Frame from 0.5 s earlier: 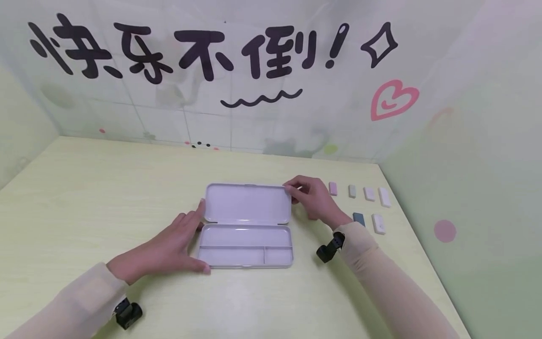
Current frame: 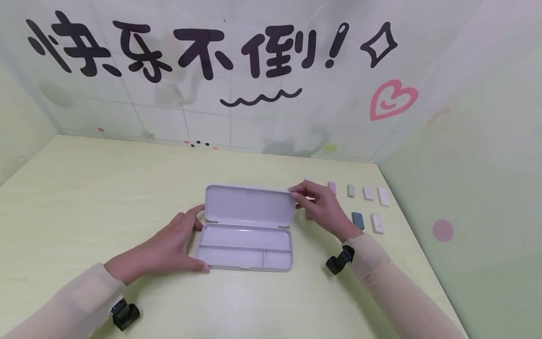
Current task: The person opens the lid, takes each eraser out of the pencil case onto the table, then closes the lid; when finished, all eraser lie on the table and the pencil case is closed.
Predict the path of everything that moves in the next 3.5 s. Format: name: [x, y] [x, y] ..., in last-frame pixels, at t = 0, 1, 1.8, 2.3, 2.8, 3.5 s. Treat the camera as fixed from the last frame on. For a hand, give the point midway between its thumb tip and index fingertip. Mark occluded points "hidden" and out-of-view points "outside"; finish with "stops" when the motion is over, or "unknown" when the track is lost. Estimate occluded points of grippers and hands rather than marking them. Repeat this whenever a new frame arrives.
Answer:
left hand: [207, 237] [216, 240] [219, 243] [218, 248] [217, 242] [217, 231]
right hand: [292, 196] [286, 257] [277, 248] [277, 248] [276, 243] [273, 233]

